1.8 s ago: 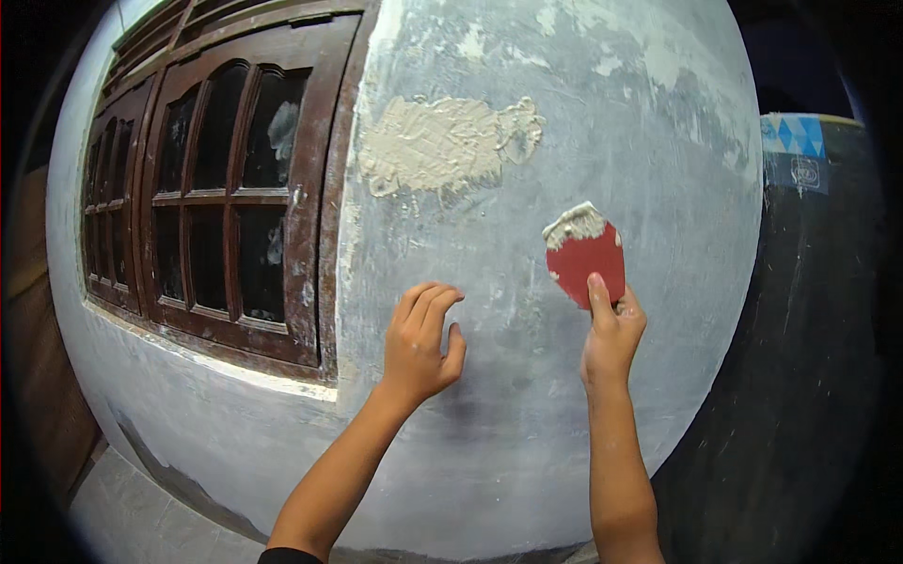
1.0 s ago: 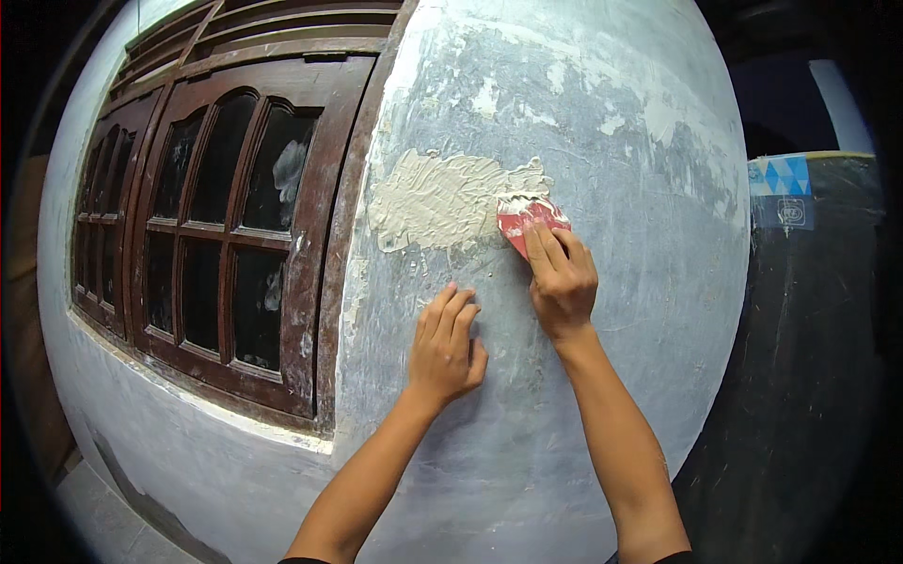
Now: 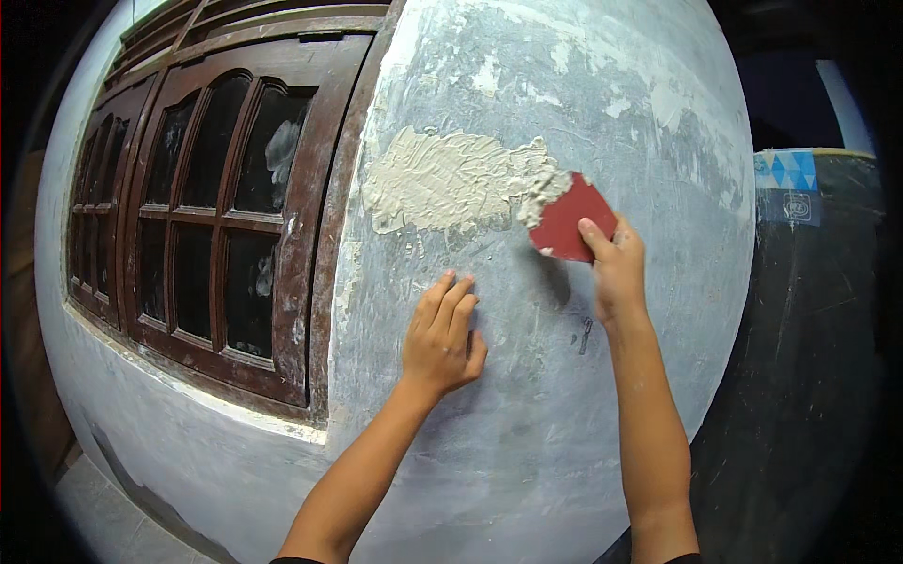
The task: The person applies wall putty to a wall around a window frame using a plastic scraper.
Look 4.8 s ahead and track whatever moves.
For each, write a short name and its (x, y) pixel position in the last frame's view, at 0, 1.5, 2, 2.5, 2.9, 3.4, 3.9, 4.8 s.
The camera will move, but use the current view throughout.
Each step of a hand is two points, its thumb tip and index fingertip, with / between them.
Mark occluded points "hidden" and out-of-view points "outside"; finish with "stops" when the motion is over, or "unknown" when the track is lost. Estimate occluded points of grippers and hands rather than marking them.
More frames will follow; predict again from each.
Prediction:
red plastic scraper: (570, 220) (564, 166) (556, 164) (561, 153) (543, 168) (582, 164) (544, 165) (591, 174)
right hand: (585, 219)/(583, 205) (582, 159)/(582, 141) (569, 151)/(552, 124) (573, 143)/(560, 111) (564, 151)/(552, 121) (595, 149)/(585, 125) (568, 140)/(556, 118) (613, 159)/(606, 148)

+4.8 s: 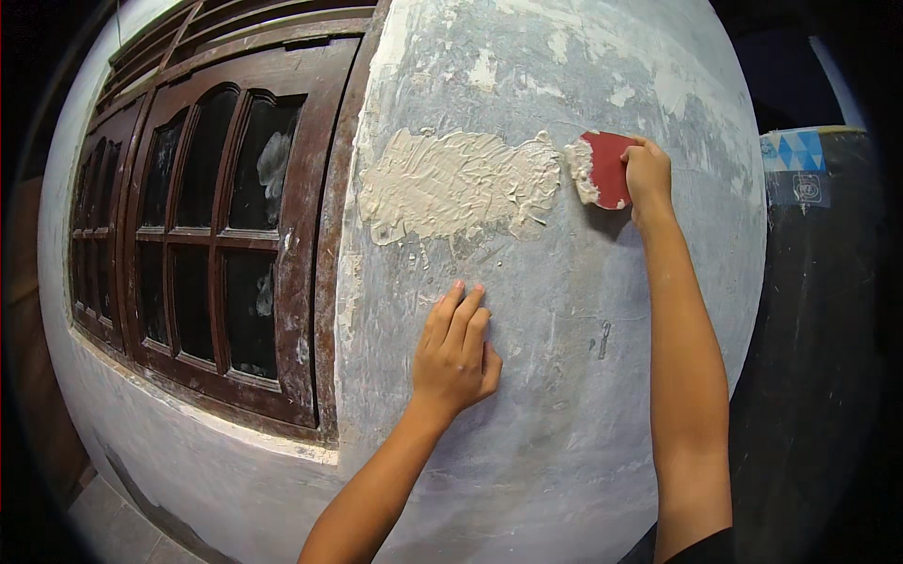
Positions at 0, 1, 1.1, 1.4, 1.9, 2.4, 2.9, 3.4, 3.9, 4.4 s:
red plastic scraper: (602, 169) (607, 180) (607, 180) (603, 184) (613, 164) (593, 167) (582, 169) (616, 192) (576, 225) (559, 243)
right hand: (624, 152)/(616, 141) (618, 163)/(614, 151) (623, 163)/(617, 152) (627, 170)/(622, 160) (632, 152)/(625, 141) (613, 150)/(602, 138) (615, 150)/(605, 139) (644, 190)/(647, 175) (581, 260)/(574, 230) (561, 283)/(553, 251)

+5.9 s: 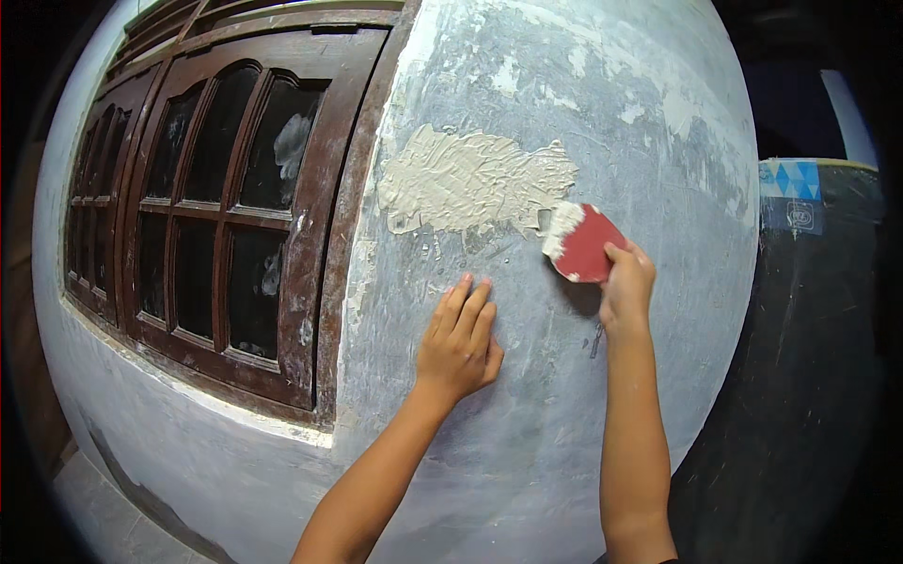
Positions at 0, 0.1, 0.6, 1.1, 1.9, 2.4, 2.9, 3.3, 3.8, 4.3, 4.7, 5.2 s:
red plastic scraper: (583, 243) (594, 237) (592, 213) (599, 207) (620, 202) (617, 317) (624, 427) (612, 492) (611, 542) outside outside outside
left hand: (487, 339)/(490, 308) (485, 339)/(488, 308) (485, 339)/(489, 308) (486, 339)/(491, 308) (486, 339)/(491, 309) (490, 359)/(504, 333) (564, 486)/(575, 476) (554, 530)/(561, 521) (527, 560)/(537, 549) outside outside outside
right hand: (607, 240)/(602, 231) (614, 237)/(609, 228) (616, 205)/(611, 195) (623, 198)/(618, 188) (637, 194)/(631, 187) (647, 304)/(641, 297) (642, 424)/(638, 420) (630, 488)/(626, 485) (623, 544)/(620, 540) outside outside outside

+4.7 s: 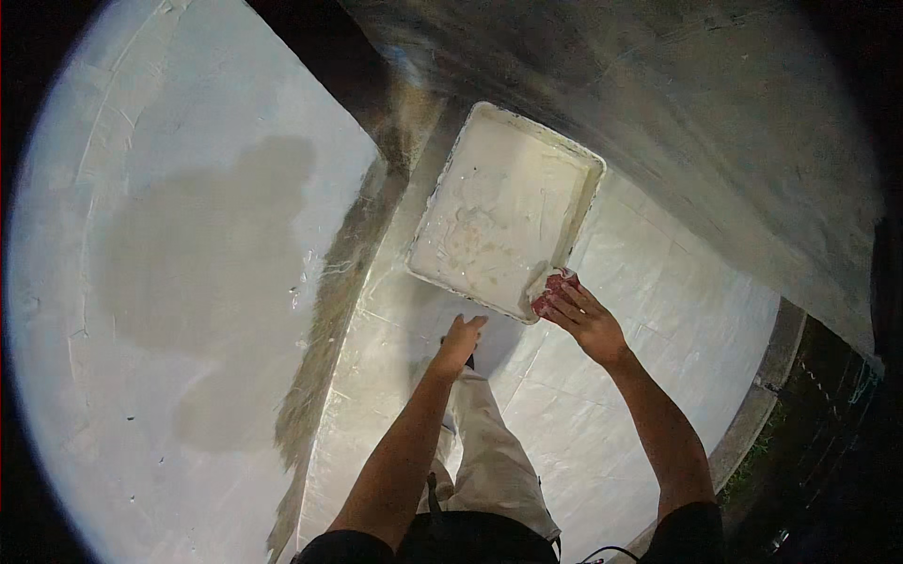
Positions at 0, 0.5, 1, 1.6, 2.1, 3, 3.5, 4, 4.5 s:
red plastic scraper: (555, 292) (565, 304) (565, 295) (593, 314) (575, 299) (558, 289) (557, 283) (559, 283) (551, 274)
left hand: (485, 324)/(472, 317) (481, 302)/(488, 303) (484, 305)/(491, 304) (485, 306)/(491, 304) (489, 313)/(471, 312) (475, 321)/(459, 321) (475, 320)/(457, 319) unknown
right hand: (569, 322)/(548, 309) (583, 333)/(561, 318) (586, 303)/(581, 298) (607, 316)/(604, 313) (586, 289)/(592, 288) (565, 278)/(571, 278) (563, 270)/(568, 273) (574, 280)/(576, 277) (573, 277)/(569, 271)

